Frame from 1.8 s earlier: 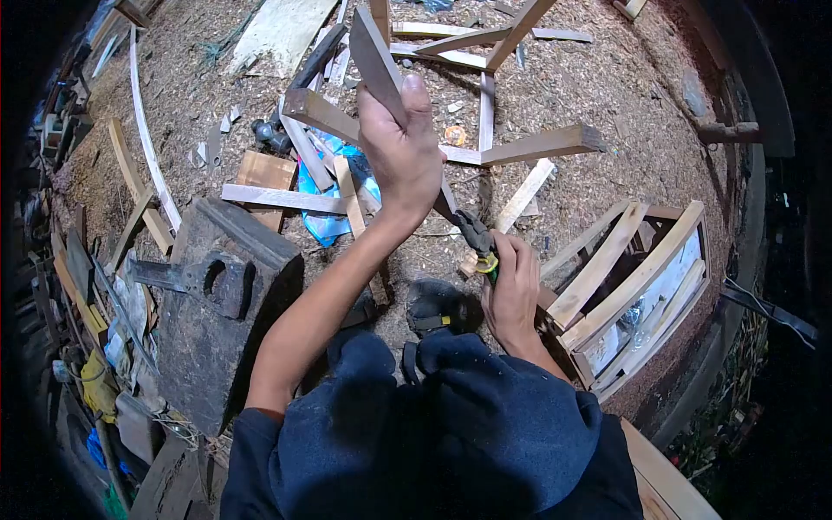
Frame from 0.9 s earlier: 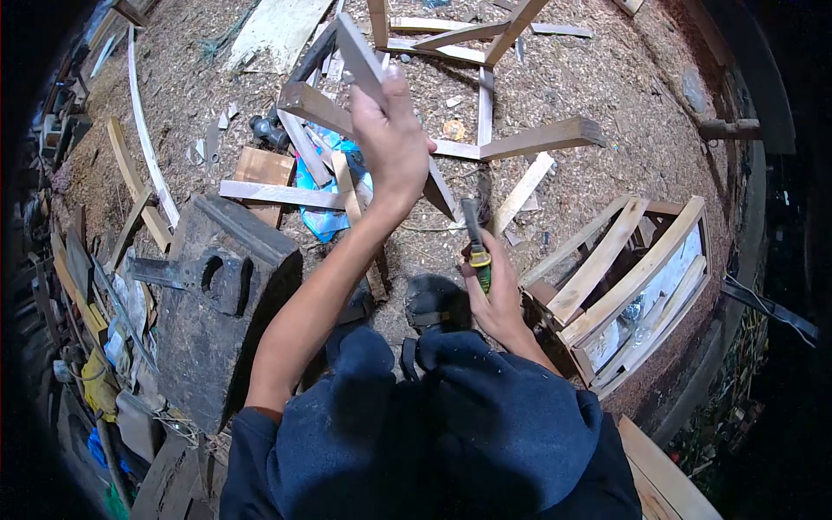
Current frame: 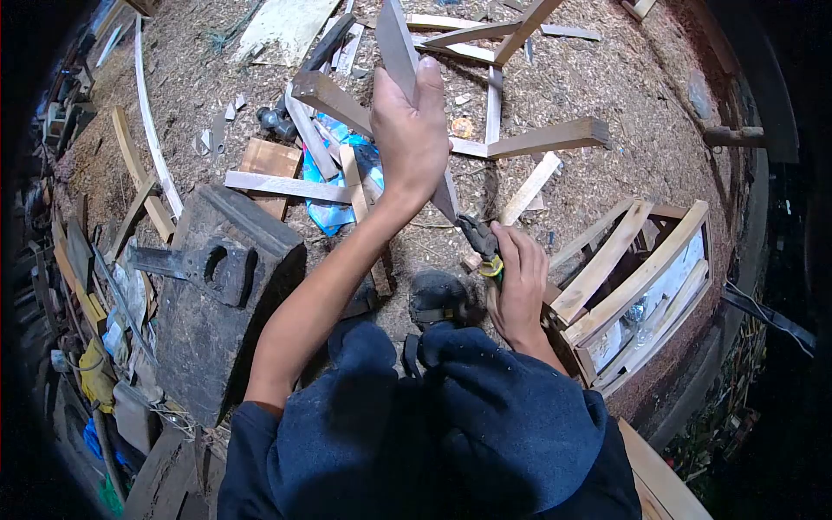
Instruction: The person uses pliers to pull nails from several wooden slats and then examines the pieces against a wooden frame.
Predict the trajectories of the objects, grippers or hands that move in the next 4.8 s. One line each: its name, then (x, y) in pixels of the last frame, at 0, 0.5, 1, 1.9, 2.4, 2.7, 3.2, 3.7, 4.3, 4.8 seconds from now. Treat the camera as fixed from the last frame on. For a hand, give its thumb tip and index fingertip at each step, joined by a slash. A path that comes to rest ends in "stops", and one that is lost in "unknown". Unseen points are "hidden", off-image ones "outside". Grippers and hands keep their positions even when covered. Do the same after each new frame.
pliers with green and yellow handles: (487, 257) (489, 257) (491, 254) (470, 253) (485, 235) (482, 232) (484, 221) (494, 219) (481, 227) (508, 218)
wooden slat with angled ends: (419, 120) (418, 117) (417, 115) (414, 121) (381, 107) (400, 123) (408, 165) (409, 214) (387, 214) (376, 192)
left hand: (430, 61)/(421, 80) (433, 64)/(423, 87) (431, 64)/(423, 87) (431, 83)/(410, 88) (387, 68)/(376, 88) (424, 92)/(396, 100) (432, 165)/(424, 153) (421, 213)/(421, 192) (414, 216)/(407, 196) (388, 197)/(377, 176)
right hand: (498, 277)/(495, 224) (502, 273)/(501, 222) (504, 272)/(503, 221) (471, 276)/(480, 227) (477, 258)/(497, 205) (475, 260)/(498, 200) (478, 249)/(502, 194) (494, 247)/(515, 190) (492, 247)/(492, 190) (502, 229)/(497, 200)

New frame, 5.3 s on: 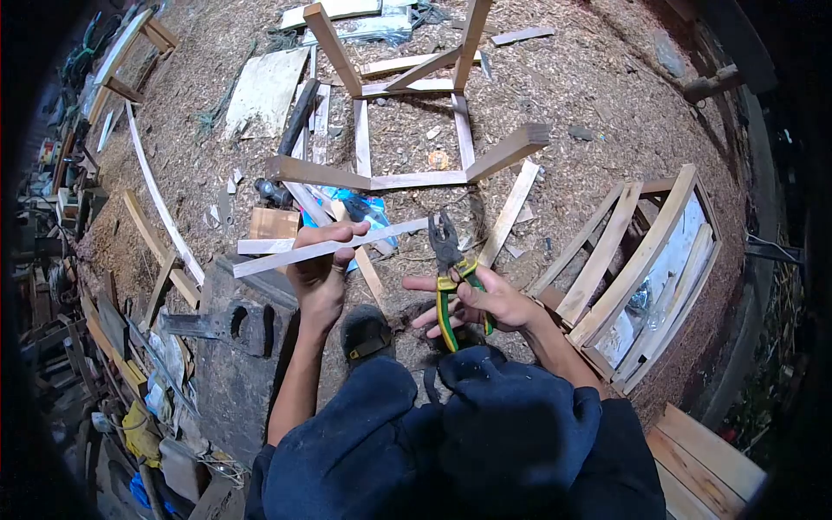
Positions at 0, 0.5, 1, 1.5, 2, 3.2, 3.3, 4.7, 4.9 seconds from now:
pliers with green and yellow handles: (454, 268) (461, 270) (459, 271) (449, 278) (451, 280) (463, 256) (465, 253) (467, 244) (462, 249)
wooden slat with angled ends: (335, 246) (337, 251) (329, 253) (314, 255) (305, 255) (322, 253) (322, 252) (336, 247) (337, 247)
left hand: (350, 250)/(341, 233) (344, 259)/(340, 240) (330, 268)/(329, 244) (302, 271)/(308, 245) (288, 282)/(292, 248) (347, 256)/(335, 235) (344, 256)/(333, 235) (365, 245)/(350, 226) (370, 245)/(354, 227)
right hand: (464, 286)/(425, 267) (476, 291)/(428, 264) (486, 288)/(424, 274) (477, 291)/(434, 300) (471, 289)/(434, 306) (467, 282)/(471, 254) (472, 280)/(475, 250) (461, 261)/(466, 225) (474, 270)/(465, 223)

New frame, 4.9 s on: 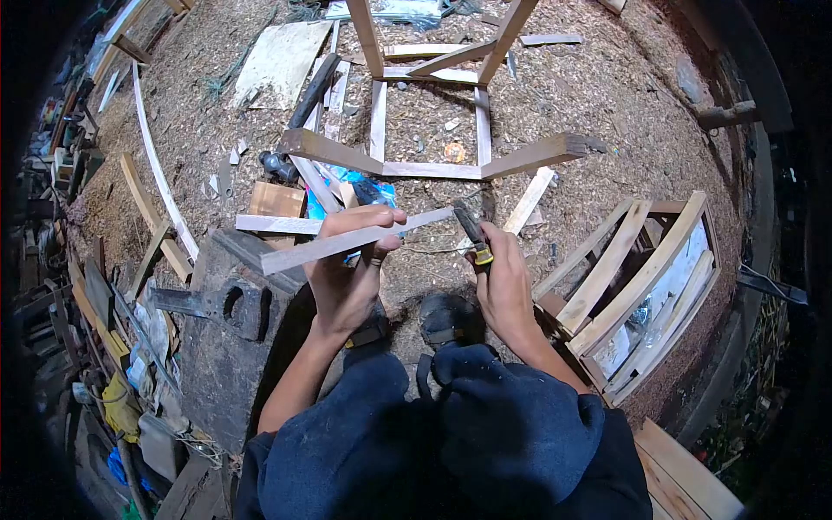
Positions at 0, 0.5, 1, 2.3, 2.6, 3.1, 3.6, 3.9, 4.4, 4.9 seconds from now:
pliers with green and yellow handles: (478, 248) (473, 247) (485, 243) (494, 219) (496, 223) (493, 243) (482, 243) (481, 241) (480, 223) (484, 204)
wooden slat with angled ends: (360, 237) (357, 247) (361, 241) (361, 211) (397, 188) (415, 157) stops
left hand: (397, 237)/(383, 217) (389, 247)/(375, 233) (388, 239)/(370, 216) (353, 210)/(353, 193) (394, 188)/(399, 182) (414, 162)/(418, 158) (412, 165)/(416, 162) stops
right hand: (488, 271)/(485, 223) (477, 269)/(480, 229) (477, 260)/(486, 223) (473, 230)/(486, 207) (479, 234)/(495, 213) (485, 256)/(487, 238) (471, 254)/(478, 229) (471, 254)/(475, 230) (473, 244)/(477, 224) (476, 232)/(493, 203)

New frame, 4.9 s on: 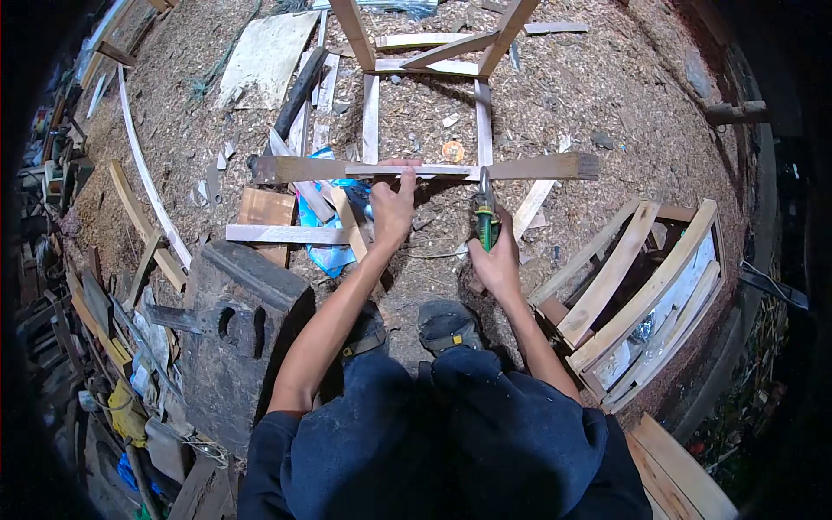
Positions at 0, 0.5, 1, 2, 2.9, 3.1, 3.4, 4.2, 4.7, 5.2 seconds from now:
pliers with green and yellow handles: (485, 209) (482, 200) (448, 203) (450, 169) (432, 169) (363, 165) (348, 160) (345, 153) (350, 156) (346, 145)
wooden slat with angled ends: (408, 170) (408, 170) (393, 198) (391, 208) stops
left hand: (407, 170)/(408, 165) (409, 166)/(415, 166) (429, 198)/(420, 194) (351, 181)/(339, 157) (361, 175)/(349, 153) (355, 173)/(343, 140) (352, 176)/(341, 144) (347, 177)/(330, 143) stops
right hand: (476, 239)/(494, 208) (474, 224)/(495, 193) (452, 225)/(460, 192) (455, 194)/(465, 166) (438, 210)/(454, 164) (390, 216)/(394, 130) (377, 212)/(383, 128) (368, 205)/(377, 131) (398, 198)/(406, 161) (395, 187)/(402, 149)

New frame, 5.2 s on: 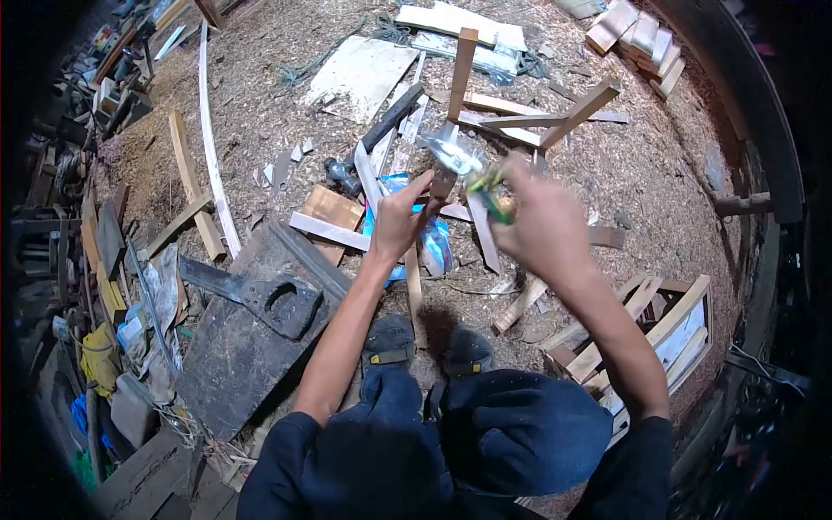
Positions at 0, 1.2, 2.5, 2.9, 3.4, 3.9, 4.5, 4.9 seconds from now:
pliers with green and yellow handles: (474, 175) (505, 192) (512, 224) (524, 226) (528, 246) (510, 245) stops
wooden slat with angled ends: (482, 231) (482, 231) (501, 213) (500, 217) (501, 217) (501, 215) stops
left hand: (442, 201)/(433, 172) (442, 212)/(433, 195) (483, 216)/(480, 207) (467, 219)/(470, 202) (467, 213)/(468, 201) (467, 212)/(466, 197) (480, 206)/(469, 199) (485, 201)/(473, 193)
right hand: (501, 216)/(515, 191) (498, 225)/(515, 214) (510, 240)/(522, 218) (509, 243)/(527, 229) (515, 263)/(528, 261) (502, 264)/(511, 261) stops

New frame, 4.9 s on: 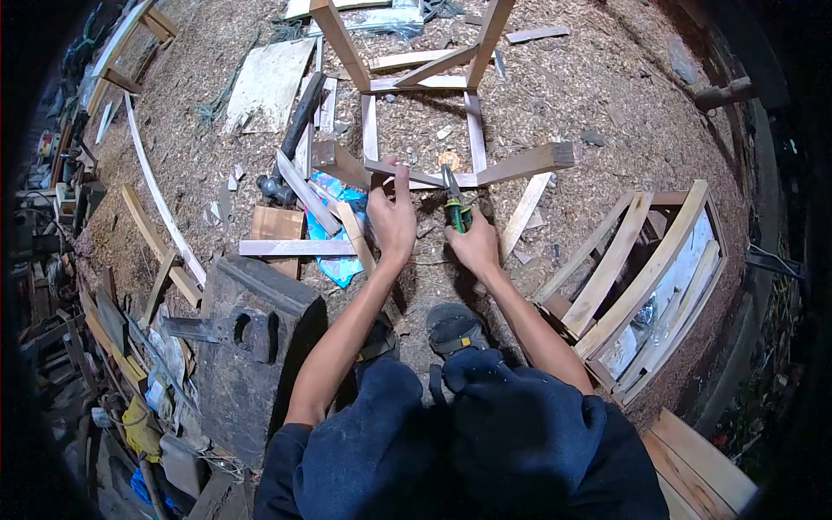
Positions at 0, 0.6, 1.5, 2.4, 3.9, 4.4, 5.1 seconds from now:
pliers with green and yellow handles: (455, 201) (454, 200) (474, 198) (464, 198) (477, 182) (462, 192) (473, 188)
left hand: (401, 168)/(393, 163) (399, 171)/(393, 168) (398, 171)/(394, 172) (399, 173)/(395, 175) (396, 172)/(393, 181) (393, 173)/(389, 189) (395, 173)/(394, 195)
right hand: (449, 228)/(467, 222) (449, 227)/(464, 219) (464, 224)/(478, 218) (455, 220)/(471, 210) (458, 206)/(464, 200) (459, 220)/(468, 209) (457, 215)/(467, 211)

